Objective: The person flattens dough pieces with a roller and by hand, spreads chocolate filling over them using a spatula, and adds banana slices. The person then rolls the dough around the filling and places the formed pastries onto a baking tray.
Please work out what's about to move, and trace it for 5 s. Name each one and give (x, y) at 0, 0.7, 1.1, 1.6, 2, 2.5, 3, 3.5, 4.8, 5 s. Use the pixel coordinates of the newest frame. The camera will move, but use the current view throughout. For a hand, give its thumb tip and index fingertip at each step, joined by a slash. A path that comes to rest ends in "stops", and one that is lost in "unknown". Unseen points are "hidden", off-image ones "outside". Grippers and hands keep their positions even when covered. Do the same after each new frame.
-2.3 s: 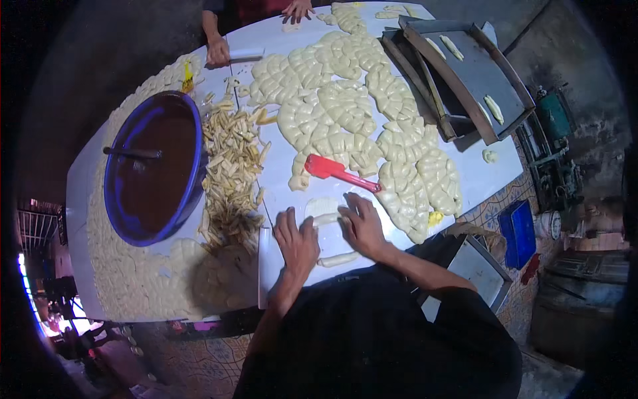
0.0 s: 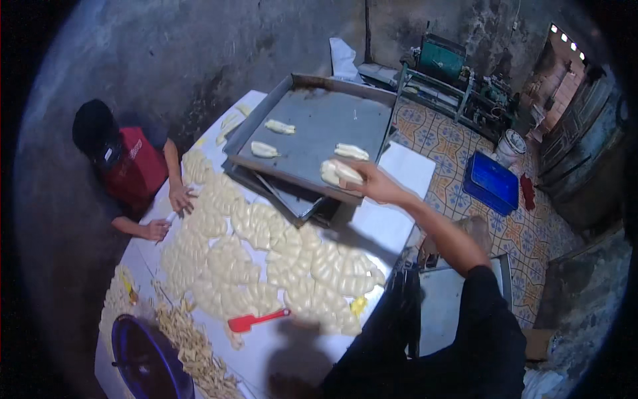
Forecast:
red spatula: (254, 320) (254, 320) (254, 320) (254, 320) (254, 320) (254, 320) (254, 320) (254, 320) (177, 366) (173, 371)
white rolling pin: outside outside outside outside outside (288, 394) (292, 384) (253, 358) (270, 380) (272, 384)
pale dough piece: (381, 196) (381, 196) (400, 179) (278, 371) (280, 368) (279, 367) (284, 370) (277, 370) stops
left hand: (281, 377)/(274, 376) (283, 380)/(275, 377) (284, 373)/(270, 369) (281, 364)/(266, 363) (316, 367)/(277, 359) (290, 390)/(279, 383) (299, 382)/(286, 376) (223, 333)/(200, 330) (287, 382)/(273, 377) (287, 384)/(272, 380)
right hand: (335, 188)/(326, 167) (389, 182)/(390, 176) (402, 174)/(399, 168) (287, 359)/(274, 350) (305, 361)/(285, 355) (306, 363)/(287, 360) (312, 362)/(296, 359) (258, 330)/(247, 321) (178, 366)/(180, 364) (178, 375)/(179, 369)

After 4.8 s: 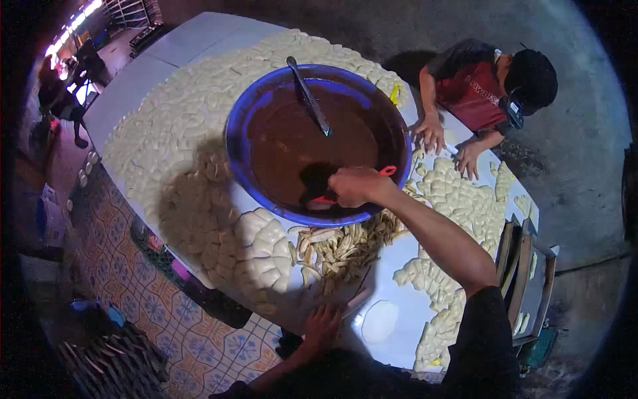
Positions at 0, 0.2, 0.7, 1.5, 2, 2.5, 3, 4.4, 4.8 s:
red spatula: (344, 191) (351, 196) (393, 334) (425, 288) (434, 296) stops
white rolling pin: (347, 307) (345, 312) (338, 306) (338, 308) (324, 313) (331, 317) stops
pale dough piece: (380, 321) (380, 321) (380, 321) (380, 321) (380, 321) (380, 321) (380, 321) (391, 294) (394, 303)
left hand: (336, 318)/(340, 302) (336, 319)/(338, 303) (334, 310)/(339, 291) (335, 310)/(338, 293) (331, 310)/(334, 292) (356, 314)/(364, 305) (360, 320)/(365, 313) (378, 281)/(371, 256) (372, 292)/(384, 277)
right hand: (346, 194)/(345, 192) (346, 204)/(351, 202) (390, 338)/(389, 323) (409, 284)/(414, 273) (337, 260)/(341, 253) (377, 311)/(376, 306) (373, 322)/(372, 317) (388, 288)/(410, 274) (388, 302)/(394, 291)

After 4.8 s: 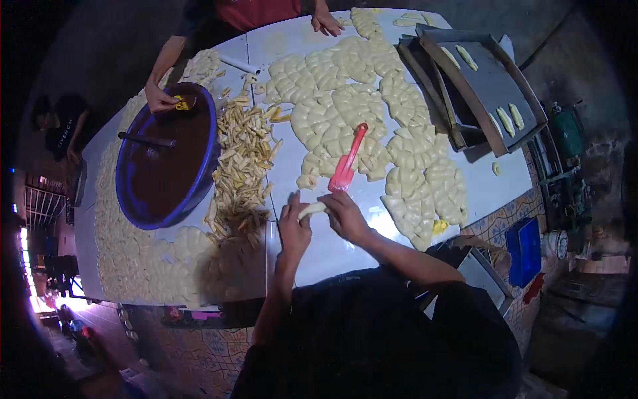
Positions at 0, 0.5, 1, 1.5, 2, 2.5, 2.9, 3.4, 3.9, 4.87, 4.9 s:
white rolling pin: (271, 257) (271, 257) (271, 257) (271, 257) (271, 257) (271, 257) (271, 257) (271, 257) (271, 257) (317, 218) (316, 216)
pale dough piece: (313, 208) (342, 269) stops
pale dough piece: (496, 169) (496, 169) (496, 169) (496, 169) (496, 169) (480, 171) (351, 236) (330, 237) (335, 229) (337, 236) (335, 235)
left hand: (306, 213)/(297, 193) (331, 277)/(329, 253) (321, 273)/(308, 255) (296, 263)/(294, 254) (280, 266)/(277, 260) (286, 261)/(281, 255) (349, 234)/(347, 226) (339, 245)/(323, 223) (311, 254)/(282, 236) (316, 193)/(301, 173) (312, 186)/(297, 167)
right hand: (325, 210)/(320, 197) (403, 252)/(407, 231) (374, 252)/(373, 233) (311, 241)/(300, 218) (341, 255)/(330, 246) (475, 168)/(476, 165) (365, 230)/(355, 209) (347, 245)/(337, 226) (355, 240)/(347, 222) (350, 197)/(341, 184) (348, 192)/(339, 179)

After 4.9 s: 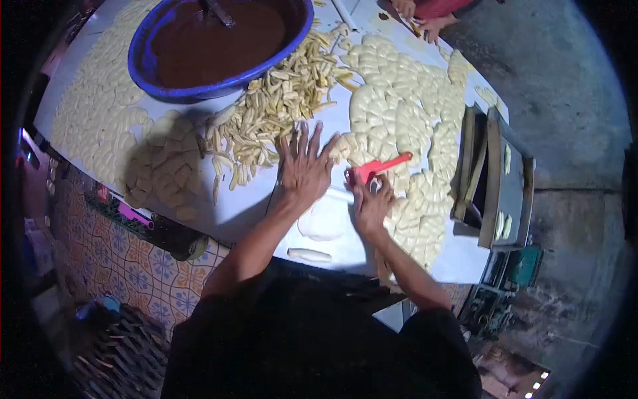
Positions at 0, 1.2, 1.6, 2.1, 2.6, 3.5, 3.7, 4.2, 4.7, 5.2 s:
red spatula: (375, 168) (253, 58) (250, 66) (350, 217) (342, 238) (324, 123) stops
white rolling pin: (325, 193) (236, 212) (238, 212) (236, 206) (236, 211) (238, 213) (251, 196) (257, 193) stops
banana slice: hidden hidden hidden hidden hidden (284, 131) (313, 175) (320, 209) (319, 219) hidden
left hand: (331, 162)/(331, 135) (258, 215)/(259, 200) (260, 221)/(263, 202) (250, 207)/(250, 194) (247, 209)/(247, 192) (251, 204)/(252, 189) (266, 196)/(266, 176) (310, 205)/(313, 201) (309, 225)/(311, 222) (310, 217)/(323, 202)
right hand: (355, 188)/(354, 172) (265, 63)/(257, 57) (250, 72)/(248, 74) (353, 226)/(330, 206) (351, 253)/(350, 233) (289, 129)/(292, 125) (324, 174)/(323, 169) (328, 214)/(328, 208) (328, 233)/(326, 225) (328, 226)/(328, 212)

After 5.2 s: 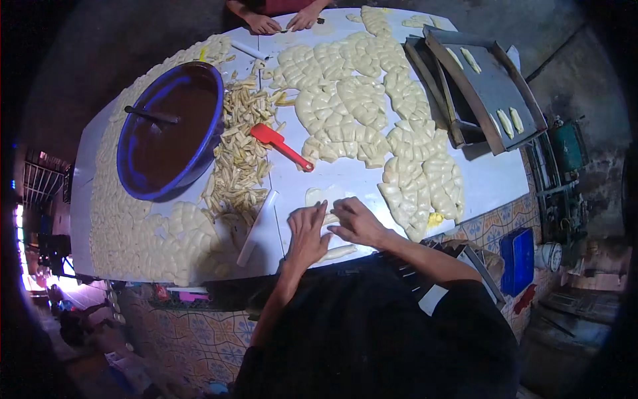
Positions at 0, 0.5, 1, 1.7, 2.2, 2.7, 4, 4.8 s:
pale dough piece: (339, 252) (339, 252) (339, 252) (336, 256) (322, 257) (480, 133) (503, 122) (503, 122)
pale dough piece: (328, 211) (320, 198) (315, 186) (336, 247) (323, 251) (484, 130) (507, 121) (507, 121)
left hand: (319, 224)/(320, 206) (318, 203)/(298, 182) (305, 177)/(278, 163) (317, 258)/(323, 241) (313, 255)/(303, 244) (301, 208)/(294, 195) (328, 216)/(323, 203) (280, 247)/(279, 240)
right hand: (340, 223)/(333, 211) (325, 204)/(329, 177) (321, 173)/(327, 149) (357, 251)/(339, 239) (327, 262)/(314, 243) (488, 144)/(479, 131) (455, 213)/(454, 201) (359, 245)/(362, 224)

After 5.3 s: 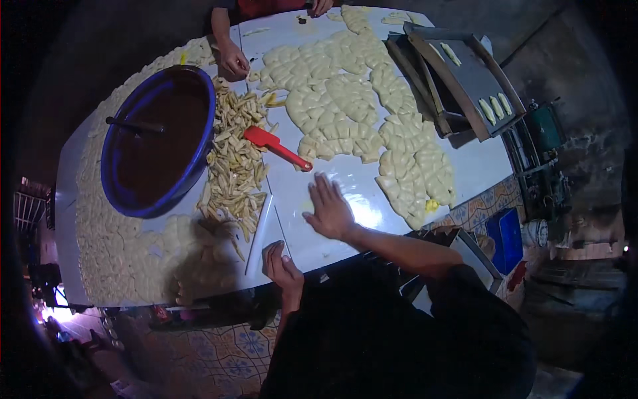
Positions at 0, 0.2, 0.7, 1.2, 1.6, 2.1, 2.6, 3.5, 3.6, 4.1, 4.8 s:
white rolling pin: (258, 234) (258, 234) (258, 234) (258, 234) (258, 234) (258, 234) (258, 234) (258, 234) (258, 234) (331, 234) (318, 194)
pale dough piece: hidden hidden hidden (361, 154) (337, 212) (334, 224) (335, 219) (333, 225) (334, 225) (332, 218) (329, 219)
left hand: (284, 250)/(283, 241) (279, 252)/(281, 243) (283, 247)/(283, 242) (320, 216)/(321, 213) (331, 212)/(328, 199) (328, 229)/(324, 218) (322, 232)/(309, 212) (356, 248)/(328, 214) (352, 250)/(326, 217) (313, 244)/(314, 230) (303, 164)/(285, 145)
right hand: (311, 216)/(316, 189) (326, 246)/(314, 226) (344, 196)/(339, 192) (368, 155)/(366, 148) (348, 211)/(345, 195) (338, 229)/(330, 215) (349, 226)/(345, 203) (345, 231)/(335, 215) (346, 231)/(337, 216) (354, 228)/(346, 211) (331, 178)/(325, 165)

